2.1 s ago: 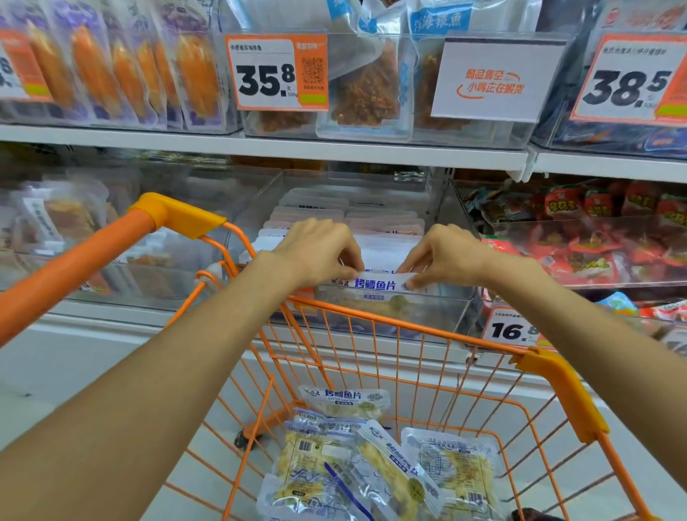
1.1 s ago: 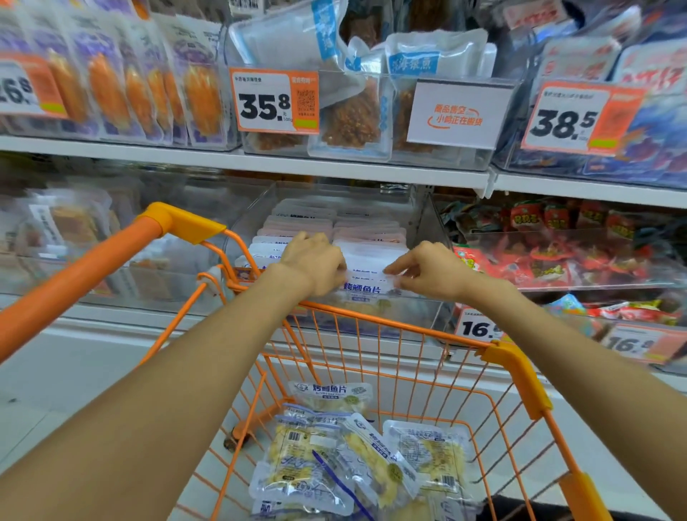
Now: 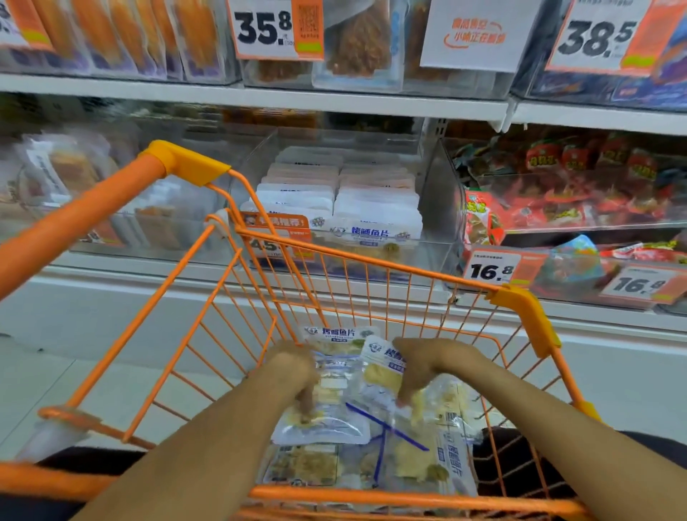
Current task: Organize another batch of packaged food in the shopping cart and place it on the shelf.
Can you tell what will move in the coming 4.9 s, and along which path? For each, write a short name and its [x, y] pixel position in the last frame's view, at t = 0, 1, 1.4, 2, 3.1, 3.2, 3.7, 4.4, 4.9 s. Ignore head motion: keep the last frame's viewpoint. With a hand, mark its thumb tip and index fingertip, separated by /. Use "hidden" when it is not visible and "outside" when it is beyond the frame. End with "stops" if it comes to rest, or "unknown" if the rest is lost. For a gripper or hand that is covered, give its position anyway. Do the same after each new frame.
bunch of cod fillet snack packets: [384, 385] [379, 359] [371, 348] [380, 373] [338, 381] [339, 379] [335, 381] [340, 377] [354, 399]
left hand: [319, 403]/[304, 363] [335, 332]/[341, 354] [328, 324]/[313, 334] [336, 351]/[337, 346] [323, 364]/[314, 368] [324, 368]/[314, 364] [318, 362]/[308, 356] [326, 347]/[305, 362] [336, 398]/[327, 379]
right hand: [393, 399]/[394, 352] [397, 360]/[393, 345] [394, 344]/[395, 338] [416, 358]/[408, 349] unknown

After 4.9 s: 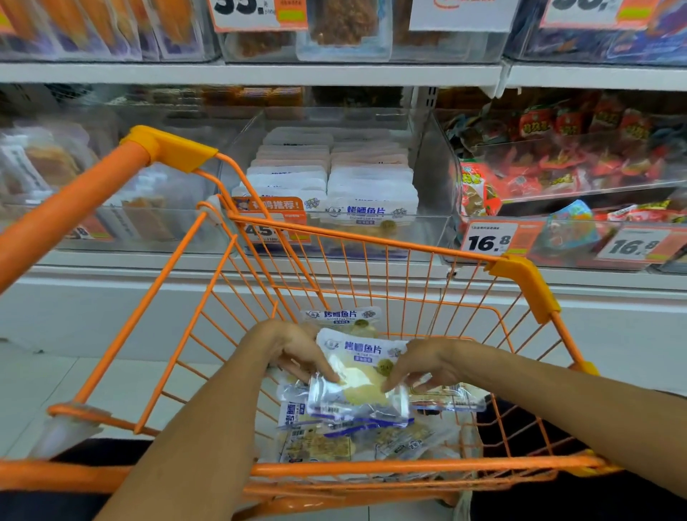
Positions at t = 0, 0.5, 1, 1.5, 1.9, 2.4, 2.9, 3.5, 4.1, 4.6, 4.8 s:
bunch of cod fillet snack packets: [360, 376] [369, 368] [384, 195] [324, 129] [311, 140] [286, 142] [288, 136] [290, 145] [291, 141] [289, 148] [293, 149]
left hand: [342, 376]/[331, 359] [341, 377]/[329, 379] [340, 214]/[334, 185] [288, 135]/[269, 114] [275, 158]/[263, 147] [251, 148]/[240, 137] [252, 128]/[241, 142] [264, 147]/[244, 144] [270, 139]/[256, 114] [260, 134]/[253, 107] [267, 129]/[263, 104]
right hand: [383, 393]/[388, 375] [394, 380]/[403, 342] [412, 222]/[414, 186] [353, 146]/[360, 111] [330, 158]/[336, 135] [313, 153]/[319, 136] [308, 145]/[318, 131] [306, 158]/[312, 149] [309, 157]/[312, 143] [306, 157]/[313, 95] [310, 159]/[309, 128]

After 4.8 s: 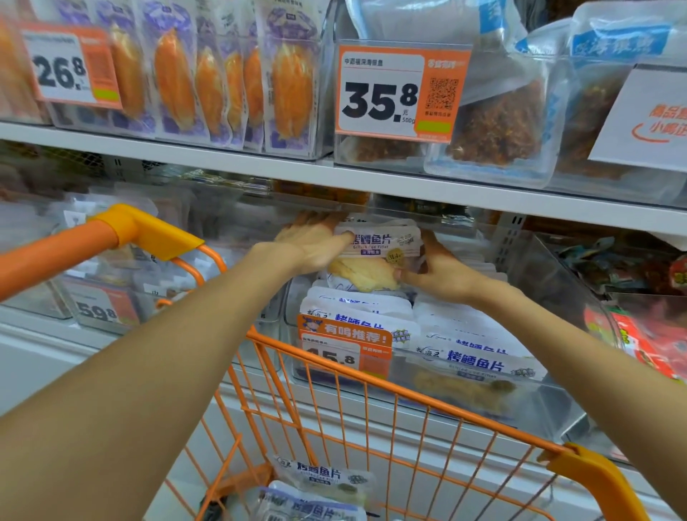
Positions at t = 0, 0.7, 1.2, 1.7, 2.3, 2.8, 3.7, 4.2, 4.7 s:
left hand: [348, 231]/[347, 204] [349, 239]/[338, 219] [331, 246]/[330, 227] [324, 508]/[324, 517] outside/[325, 494] [296, 483]/[290, 463] [332, 413]/[353, 428] outside outside
right hand: [392, 271]/[394, 235] [383, 280]/[390, 228] [410, 280]/[413, 242] outside outside outside [399, 482]/[400, 420] outside/[377, 483] outside

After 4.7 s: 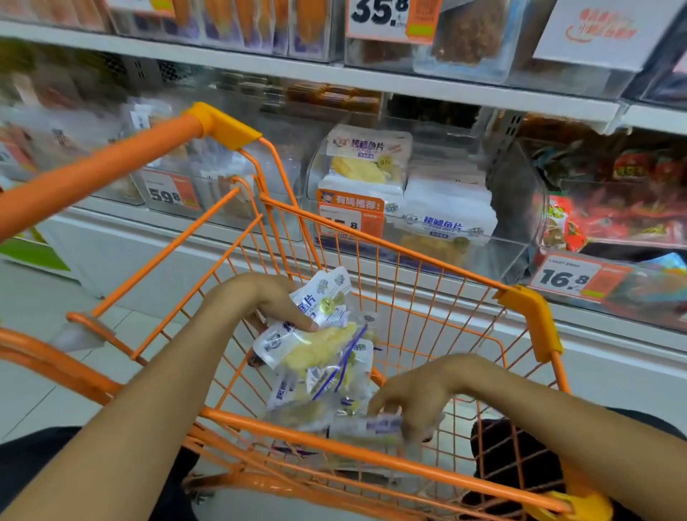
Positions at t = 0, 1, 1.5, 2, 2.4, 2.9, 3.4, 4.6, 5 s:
bunch of cod fillet snack packets: [313, 331] [360, 274] [371, 252] [372, 256] [389, 144] [369, 147] [370, 141] [363, 163] [367, 163]
left hand: [322, 325]/[297, 311] [311, 198]/[352, 247] [319, 197]/[338, 207] [367, 264]/[367, 227] [361, 152]/[359, 117] [351, 156]/[337, 121] [354, 142]/[332, 121] [349, 171]/[343, 119] [348, 172]/[342, 120]
right hand: [405, 433]/[381, 423] [396, 267]/[382, 260] [398, 240]/[396, 227] [395, 248]/[404, 212] [414, 158]/[421, 136] [389, 158]/[391, 150] [389, 150]/[391, 145] [380, 178]/[393, 134] [385, 178]/[395, 133]

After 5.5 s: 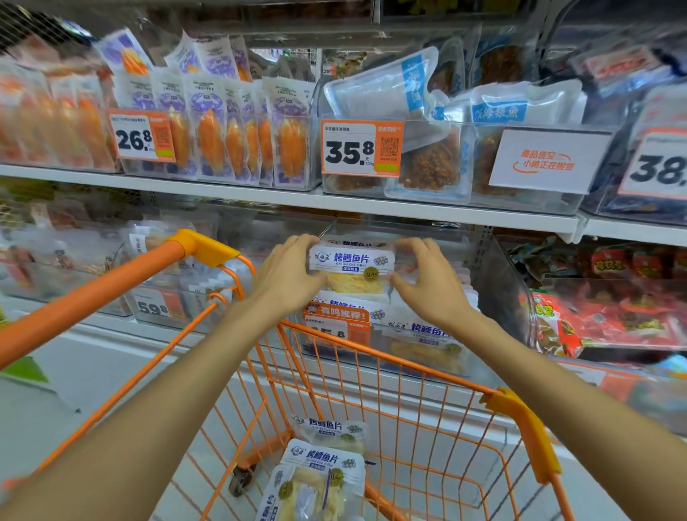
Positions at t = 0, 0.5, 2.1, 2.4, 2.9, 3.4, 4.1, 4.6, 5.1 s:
bunch of cod fillet snack packets: [315, 483] [315, 483] [302, 442] [292, 439] [329, 463] [366, 334] [297, 404] [269, 431] [288, 427]
clear cod fillet snack packet: hidden hidden hidden hidden hidden [313, 495] [312, 496] outside [390, 468]
left hand: [327, 269]/[318, 234] [300, 422]/[303, 432] [281, 466]/[278, 454] [273, 440]/[263, 436] [288, 414]/[280, 412] [332, 320]/[344, 324] [285, 403]/[285, 394] [263, 416]/[249, 393] [277, 398]/[279, 410]
right hand: [387, 270]/[392, 244] [372, 440]/[369, 448] [362, 483]/[360, 505] outside [381, 462]/[358, 442] [380, 381]/[375, 368] [314, 492]/[333, 498] [387, 468]/[389, 473] [394, 387]/[392, 406]

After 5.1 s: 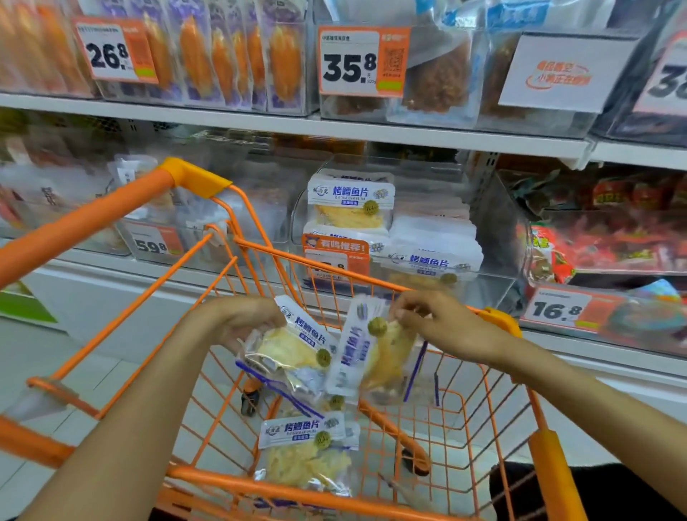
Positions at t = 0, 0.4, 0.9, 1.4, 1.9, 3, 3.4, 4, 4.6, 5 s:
bunch of cod fillet snack packets: [292, 357] [337, 336] [349, 323] [357, 256] [363, 181] [362, 185] [358, 186] [357, 203] [358, 212] [350, 208]
clear cod fillet snack packet: [392, 365] [408, 410] stops
left hand: [284, 322]/[286, 333] [293, 298]/[308, 310] [347, 266]/[354, 269] [347, 249]/[344, 216] [349, 187]/[336, 153] [347, 190]/[319, 161] [345, 192]/[321, 159] [341, 212]/[313, 153] [341, 189]/[344, 167] [326, 195]/[324, 169]
right hand: [394, 309]/[391, 325] [378, 336]/[378, 334] [377, 332]/[373, 334] [374, 272]/[428, 221] [376, 194]/[398, 171] [379, 199]/[398, 190] [372, 206]/[392, 190] [374, 215]/[397, 189] [373, 216]/[384, 187] [366, 208]/[376, 177]

